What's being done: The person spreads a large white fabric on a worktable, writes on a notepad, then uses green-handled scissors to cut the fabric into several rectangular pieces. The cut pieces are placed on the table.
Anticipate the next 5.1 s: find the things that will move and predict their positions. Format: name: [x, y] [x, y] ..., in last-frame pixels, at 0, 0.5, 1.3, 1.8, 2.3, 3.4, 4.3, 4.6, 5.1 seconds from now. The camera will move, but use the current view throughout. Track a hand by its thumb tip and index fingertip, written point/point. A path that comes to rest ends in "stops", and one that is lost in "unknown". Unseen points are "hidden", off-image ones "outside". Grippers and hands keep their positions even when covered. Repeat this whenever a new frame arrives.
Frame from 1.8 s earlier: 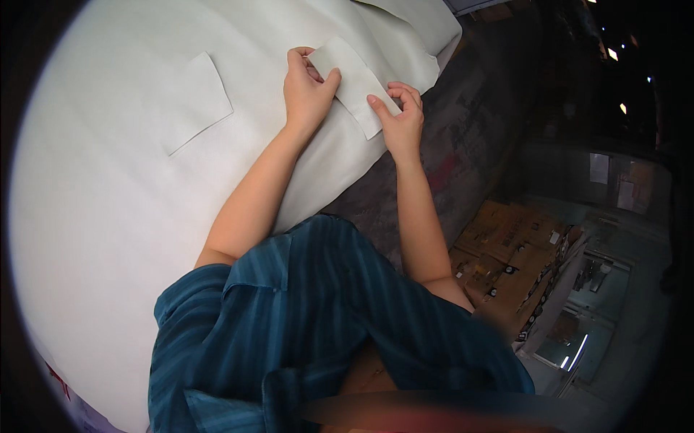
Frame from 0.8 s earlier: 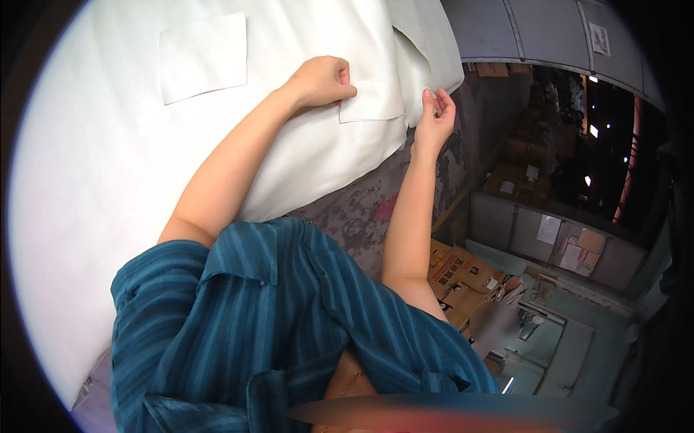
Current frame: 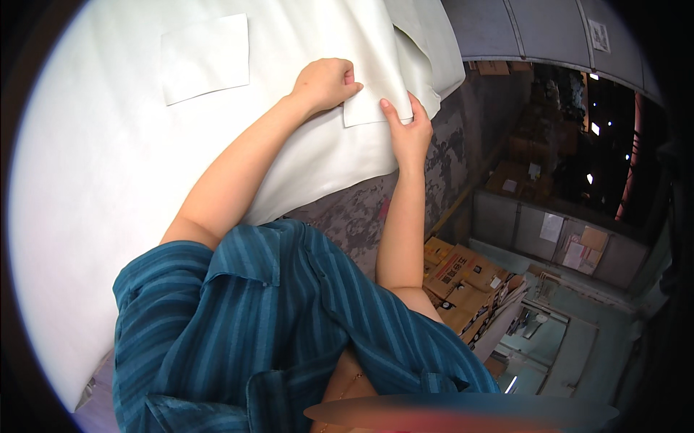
narrow rectangular white fabric swatch: [375, 104] [369, 119] [365, 88] [361, 88] [340, 53] [218, 69] [324, 33] [268, 57] [298, 98]
wide squarish white fabric swatch: [206, 58] [206, 58] [206, 58] [206, 58] [206, 58] hidden hidden hidden [281, 64]
left hand: [358, 88]/[343, 89] [368, 100]/[369, 91] [369, 82]/[369, 77] [365, 82]/[369, 77] [325, 41]/[322, 39] [222, 82]/[202, 95] [336, 47]/[327, 57] [289, 66]/[271, 92] [296, 95]/[305, 110]
right hand: [384, 101]/[403, 95] [388, 111]/[396, 105] [365, 114]/[393, 93] [351, 111]/[376, 92] [423, 113]/[428, 104] [434, 23]/[435, 31] [439, 24]/[437, 24] outside outside

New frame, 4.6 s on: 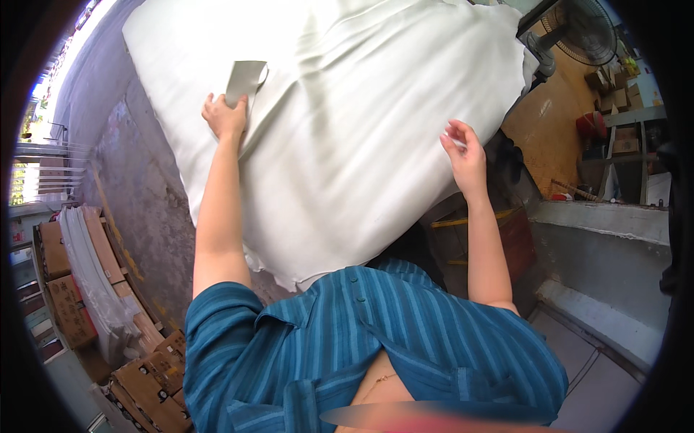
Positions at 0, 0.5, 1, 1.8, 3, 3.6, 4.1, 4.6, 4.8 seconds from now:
narrow rectangular white fabric swatch: [243, 82] [221, 106] [269, 253] [294, 253] [331, 274] [250, 140] [238, 119] stops
wide squarish white fabric swatch: hidden [237, 90] [264, 222] [283, 225] hidden [283, 57] [281, 65] [272, 93] [272, 93]
left hand: [242, 98]/[222, 96] [217, 106]/[210, 117] [263, 249]/[260, 261] [289, 253]/[287, 265] [332, 279]/[326, 283] [240, 134]/[235, 130] [219, 132]/[211, 129] [224, 133]/[220, 134] [228, 134]/[219, 131]
right hand: [447, 134]/[454, 122] [513, 71]/[518, 74] [495, 61]/[498, 56] [470, 18]/[478, 7] [391, 65]/[384, 47] [374, 51]/[374, 43] [305, 52]/[304, 39] [290, 71]/[289, 57] [294, 70]/[289, 56]

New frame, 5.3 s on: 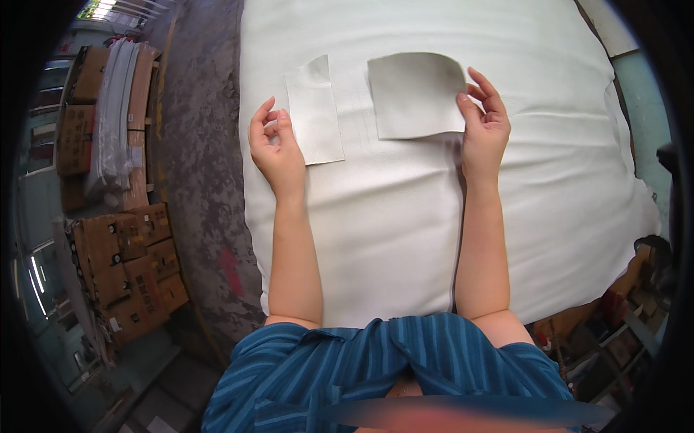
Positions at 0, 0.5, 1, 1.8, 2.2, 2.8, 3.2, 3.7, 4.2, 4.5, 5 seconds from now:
narrow rectangular white fabric swatch: [314, 111] [314, 111] [314, 111] [314, 111] [314, 111] [314, 111] [314, 111] [314, 111] [319, 115] [319, 115] [300, 119]
wide squarish white fabric swatch: [416, 96] [439, 71] [438, 66] [439, 65] [410, 75] [395, 90] [399, 90] [474, 45] [385, 87] stops
left hand: [281, 113]/[278, 102] [464, 397]/[519, 316] outside/[563, 385] [483, 421]/[521, 411] [466, 342]/[451, 339] [468, 376]/[463, 381] [476, 372]/[460, 378] [377, 178]/[374, 174] [311, 121]/[282, 113] [312, 125]/[286, 115] [287, 127]/[259, 109]
right hand: [458, 97]/[468, 74] [500, 88]/[515, 86] [488, 88]/[503, 83] [480, 90]/[484, 84] [438, 96]/[450, 65] [438, 85]/[441, 60] [437, 83]/[439, 60] [477, 74]/[491, 59] [420, 87]/[425, 62] [420, 90]/[424, 64] [424, 90]/[418, 82]

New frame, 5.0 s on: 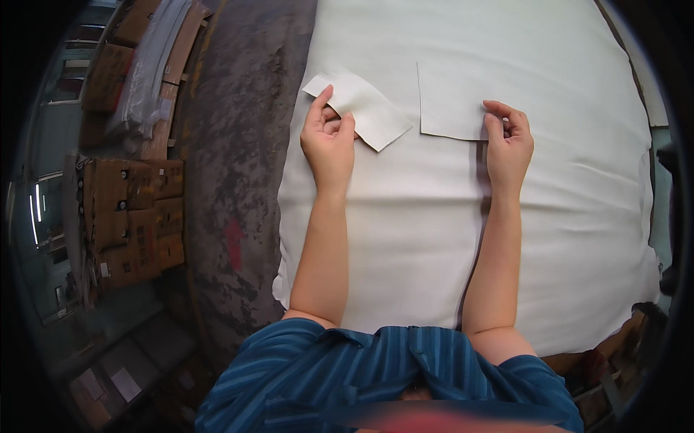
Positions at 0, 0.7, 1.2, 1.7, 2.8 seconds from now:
narrow rectangular white fabric swatch: [360, 109] [391, 127] [412, 91] [406, 74] [423, 90]
wide squarish white fabric swatch: [455, 102] [512, 96] [505, 75] [476, 104] [502, 114]
left hand: [349, 114]/[324, 89] [360, 112]/[345, 91] [405, 105]/[408, 92] [413, 109]/[414, 99] [294, 121]/[297, 130]
right hand: [490, 116]/[486, 107] [537, 124]/[534, 111] [529, 111]/[529, 95] [515, 114]/[512, 100] [570, 142]/[573, 136]

